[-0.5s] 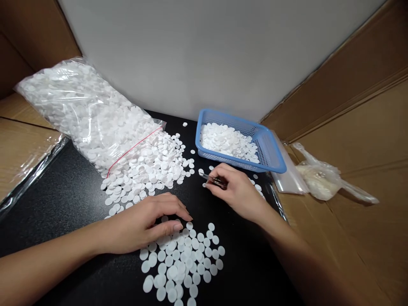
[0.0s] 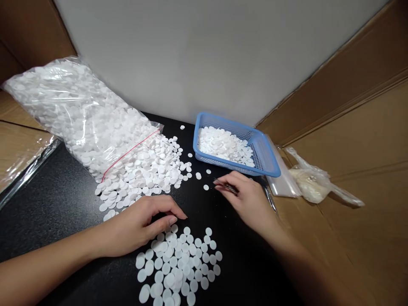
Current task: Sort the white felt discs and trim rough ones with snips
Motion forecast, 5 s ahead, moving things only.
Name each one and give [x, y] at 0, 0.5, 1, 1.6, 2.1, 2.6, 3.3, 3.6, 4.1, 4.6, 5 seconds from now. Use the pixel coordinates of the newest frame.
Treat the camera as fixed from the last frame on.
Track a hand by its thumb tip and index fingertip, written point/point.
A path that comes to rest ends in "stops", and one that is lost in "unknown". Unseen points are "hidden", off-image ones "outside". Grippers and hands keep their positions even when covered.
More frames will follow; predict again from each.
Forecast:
small dark thread snips: [228, 188] [195, 207] [204, 177] [191, 213] [204, 199] [205, 205] [212, 198] [222, 179] [214, 188] [203, 206] [196, 211]
white felt disc: [208, 172] [208, 172] [208, 172] [208, 172] [208, 172] [208, 172] [208, 172] [208, 172] [200, 184] [179, 211] [181, 212]
white felt disc: [198, 176] [198, 176] [198, 182] [193, 198] [188, 215] [188, 215] [188, 215] [188, 215] hidden hidden hidden
white felt disc: [206, 187] [179, 217] hidden hidden hidden hidden hidden hidden hidden hidden hidden
white felt disc: hidden hidden hidden hidden [191, 201] [178, 213] [179, 210] hidden hidden hidden hidden
left hand: [177, 216]/[185, 222] [171, 206]/[176, 211] [161, 207]/[172, 208] [169, 205]/[174, 206] [170, 204]/[175, 205] [170, 204]/[175, 206] [166, 216]/[185, 208] [174, 227]/[191, 215] [178, 238]/[192, 235] [161, 201]/[171, 203] [165, 199]/[170, 198]
right hand: [219, 186]/[217, 188] [181, 214]/[185, 216] [199, 180]/[198, 183] [178, 216]/[187, 222] [194, 200]/[192, 202] [191, 208]/[190, 213] [197, 197]/[196, 204] [218, 176]/[208, 171] [200, 185]/[200, 189] [193, 203]/[183, 204] [183, 210]/[183, 215]

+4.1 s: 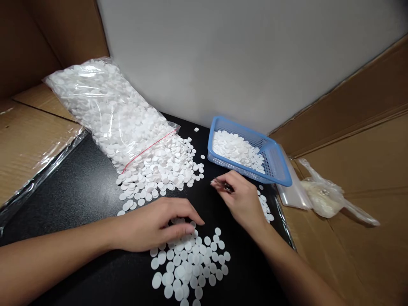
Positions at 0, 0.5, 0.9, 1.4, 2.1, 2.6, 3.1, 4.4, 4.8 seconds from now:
small dark thread snips: [226, 187] [215, 203] [209, 207] [216, 204] [212, 197] [196, 200] [196, 202] stops
white felt disc: [213, 183] [191, 205] [195, 206] [196, 207] [188, 198] [187, 195] [189, 201] stops
left hand: [193, 228]/[206, 227] [178, 194]/[186, 197] [182, 192]/[186, 191] [202, 202]/[191, 212] [194, 195]/[195, 191] [192, 195]/[194, 195] [199, 197]/[196, 202] stops
right hand: [213, 183]/[213, 187] [206, 199]/[196, 199] [196, 205]/[196, 209] [193, 206]/[198, 210] [210, 196]/[201, 172] [203, 206]/[191, 184] [202, 208]/[189, 187] stops

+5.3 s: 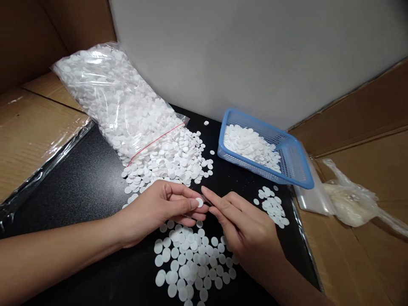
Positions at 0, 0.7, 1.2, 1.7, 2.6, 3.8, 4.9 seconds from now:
small dark thread snips: [208, 202] [207, 205] [207, 206] [206, 201] [202, 204] [236, 188] [226, 209]
white felt disc: [200, 202] [199, 204] [199, 205] [193, 196] [196, 202] hidden hidden
left hand: [209, 202]/[208, 204] [210, 203]/[208, 205] [210, 204]/[207, 207] [203, 195]/[195, 199] [205, 200]/[200, 204] [186, 265]/[199, 267] [182, 198]/[192, 175]
right hand: [216, 205]/[201, 186] [215, 209]/[200, 190] [215, 207]/[200, 190] [214, 206]/[199, 187] [210, 208]/[197, 189] [231, 183]/[224, 186] [240, 217]/[211, 180]

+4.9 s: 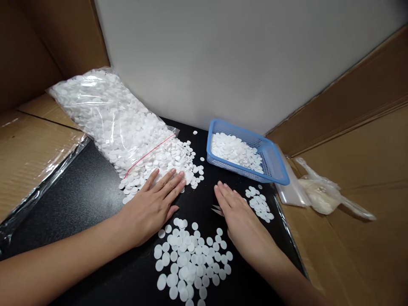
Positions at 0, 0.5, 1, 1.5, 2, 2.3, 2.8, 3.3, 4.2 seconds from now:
small dark thread snips: [219, 211] [203, 223] [224, 213] [233, 203] [262, 227] [245, 207] [203, 213] [210, 207] [212, 195]
white felt disc: hidden hidden hidden hidden hidden hidden [185, 199] [191, 202] [193, 212]
left hand: [178, 204]/[186, 182] [180, 199]/[193, 183] [191, 200]/[201, 184] [186, 203]/[202, 190] [180, 210]/[199, 208] [171, 195]/[169, 202] [168, 199]/[179, 194] [173, 200]/[186, 194] [182, 203]/[180, 208]
right hand: [232, 217]/[204, 185] [224, 219]/[190, 193] [241, 222]/[212, 188] [247, 214]/[222, 178] [267, 228]/[242, 199] [231, 198]/[229, 205] [192, 202]/[188, 203] [199, 200]/[191, 200] [201, 191]/[195, 190]

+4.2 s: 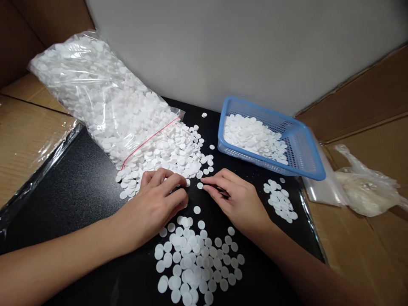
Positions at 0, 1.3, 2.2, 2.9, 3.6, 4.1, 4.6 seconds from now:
small dark thread snips: [221, 191] [213, 208] [208, 217] [202, 220] [215, 201] [199, 223] [194, 190]
white felt disc: [200, 185] [189, 206] hidden hidden hidden hidden hidden
left hand: [184, 200]/[182, 205] [163, 198]/[162, 200] [171, 209]/[173, 211] [173, 206]/[173, 208] [169, 190]/[178, 192] [129, 189]/[134, 190] [134, 202]/[147, 203]
right hand: [207, 185]/[200, 184] [197, 211]/[195, 212] [193, 217]/[191, 226] [183, 216]/[176, 216] [201, 196]/[195, 203] [206, 222]/[165, 220] [199, 192]/[170, 183]

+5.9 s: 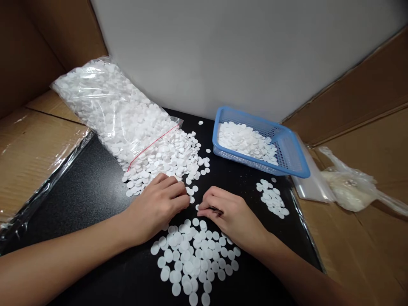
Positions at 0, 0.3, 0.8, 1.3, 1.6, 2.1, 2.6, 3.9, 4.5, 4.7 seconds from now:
small dark thread snips: [215, 210] [220, 205] [221, 205] [216, 207] [209, 213] [218, 220] [222, 211] [225, 204] [225, 209] [225, 204]
white felt disc: [198, 207] [200, 208] [202, 205] [200, 212] [197, 222] hidden hidden hidden hidden hidden
left hand: [186, 200]/[183, 208] [184, 196]/[184, 202] [180, 203]/[185, 207] [176, 209]/[180, 218] [177, 195]/[186, 198] [183, 200]/[188, 202] [181, 197]/[190, 202] [190, 212]/[199, 209] [199, 218]/[206, 210] [197, 211]/[201, 207]
right hand: [200, 208]/[203, 218] [202, 203]/[203, 211] [205, 202]/[199, 203] [199, 205]/[198, 210] [196, 205]/[188, 209] [207, 211]/[205, 220] [212, 205]/[202, 210] [209, 209]/[210, 213] [206, 216]/[207, 222] [204, 208]/[202, 213]

